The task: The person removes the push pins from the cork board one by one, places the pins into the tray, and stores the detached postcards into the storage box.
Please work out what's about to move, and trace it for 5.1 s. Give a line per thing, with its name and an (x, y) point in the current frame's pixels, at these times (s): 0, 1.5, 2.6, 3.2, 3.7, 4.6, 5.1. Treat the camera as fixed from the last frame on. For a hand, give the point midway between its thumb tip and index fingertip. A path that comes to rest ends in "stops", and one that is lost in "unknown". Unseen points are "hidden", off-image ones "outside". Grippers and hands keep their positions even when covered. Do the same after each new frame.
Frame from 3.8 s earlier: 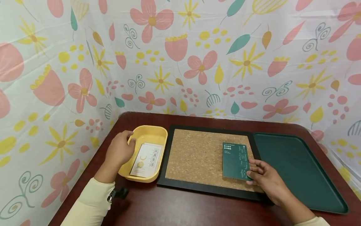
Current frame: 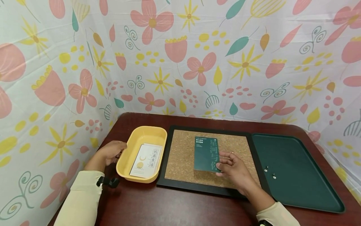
dark green postcard: (207, 154) (196, 152) (187, 152) (182, 152) (178, 153) (173, 154) (170, 155)
right hand: (224, 158) (212, 156) (203, 156) (199, 156) (194, 157) (189, 157) (186, 159)

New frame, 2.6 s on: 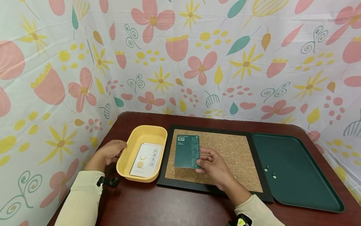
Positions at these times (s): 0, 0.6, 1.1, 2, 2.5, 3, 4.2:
dark green postcard: (187, 151) (183, 152) (178, 153) (173, 153) (170, 154) (167, 154) (144, 160)
right hand: (204, 155) (199, 156) (195, 157) (190, 157) (187, 159) (184, 162) (179, 164)

